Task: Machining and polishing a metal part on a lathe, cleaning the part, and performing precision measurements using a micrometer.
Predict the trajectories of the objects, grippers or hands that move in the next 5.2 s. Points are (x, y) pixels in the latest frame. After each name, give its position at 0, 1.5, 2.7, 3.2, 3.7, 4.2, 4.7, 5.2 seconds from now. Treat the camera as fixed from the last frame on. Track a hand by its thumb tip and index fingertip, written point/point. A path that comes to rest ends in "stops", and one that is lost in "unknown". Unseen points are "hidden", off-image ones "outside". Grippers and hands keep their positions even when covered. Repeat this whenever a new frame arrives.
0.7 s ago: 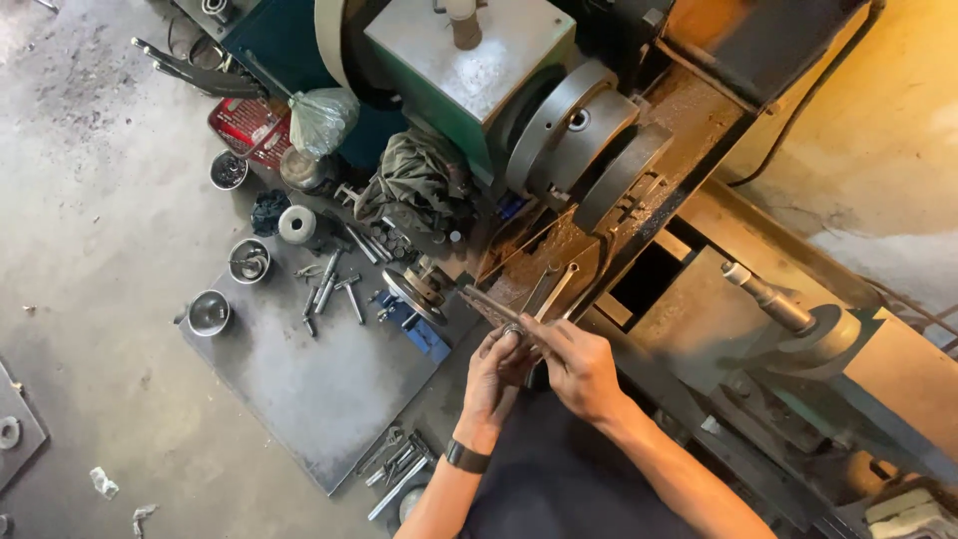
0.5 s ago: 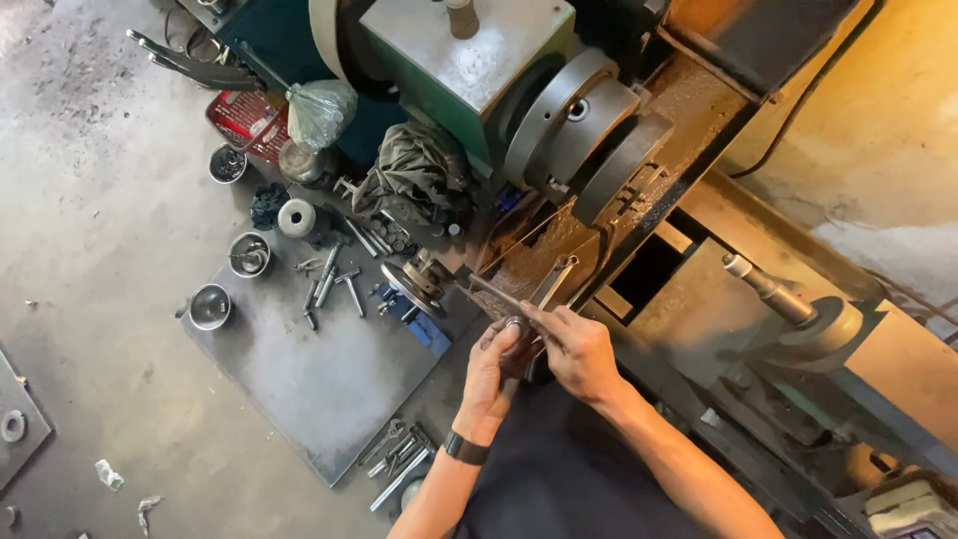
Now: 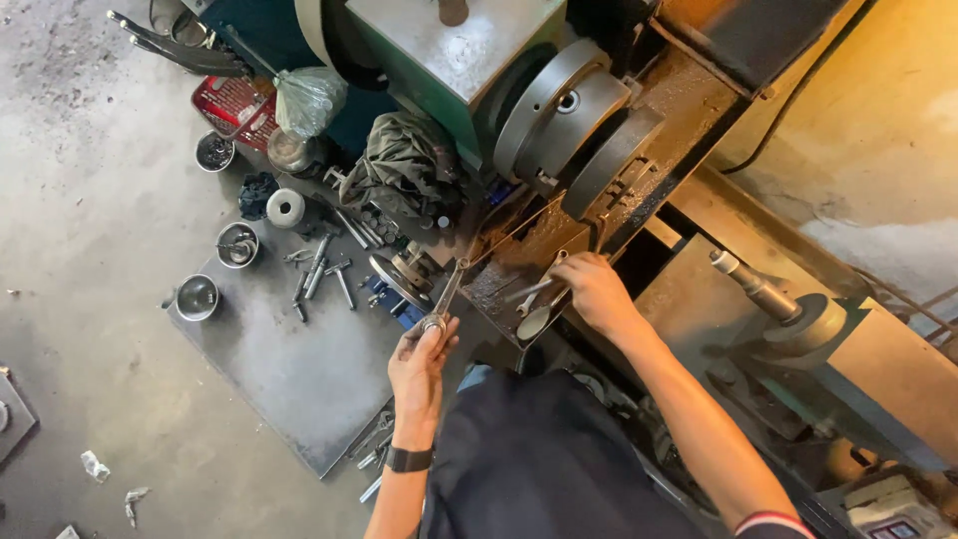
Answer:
steel connecting rod with ring end: (440, 311) (470, 343) (489, 339) (494, 336) (500, 333) (512, 318) (522, 323) (510, 334)
steel pin with roller bearing: hidden (521, 327) (530, 317) (520, 324) (526, 322) (534, 306) (545, 309) (542, 313)
left hand: (433, 330)/(436, 319) (519, 350)/(510, 321) (469, 321)/(487, 284) (494, 330)/(496, 287) (503, 329)/(504, 290) (505, 313)/(506, 276) (515, 313)/(527, 354) (507, 328)/(508, 367)
right hand: (573, 277)/(555, 267) (528, 344)/(525, 314) (526, 335)/(527, 307) (521, 344)/(522, 313) (525, 336)/(526, 313) (524, 324)/(525, 294) (544, 322)/(534, 298) (550, 322)/(538, 300)

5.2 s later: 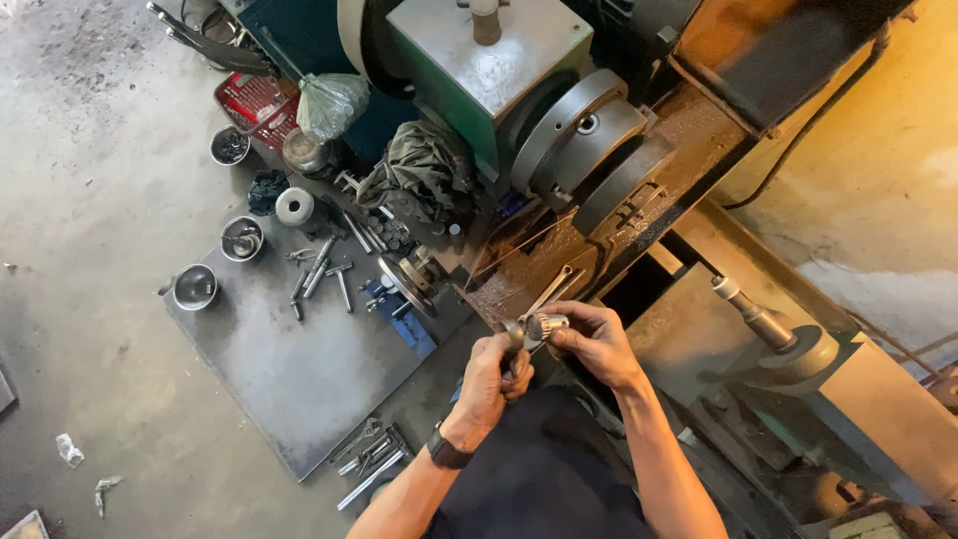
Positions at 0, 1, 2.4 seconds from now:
steel connecting rod with ring end: (515, 341) (510, 330) (533, 331)
left hand: (513, 335)/(511, 374) (503, 332)/(510, 291) (525, 328)/(544, 368)
right hand: (555, 333)/(544, 312) (531, 343)/(537, 315) (580, 328)/(547, 315)

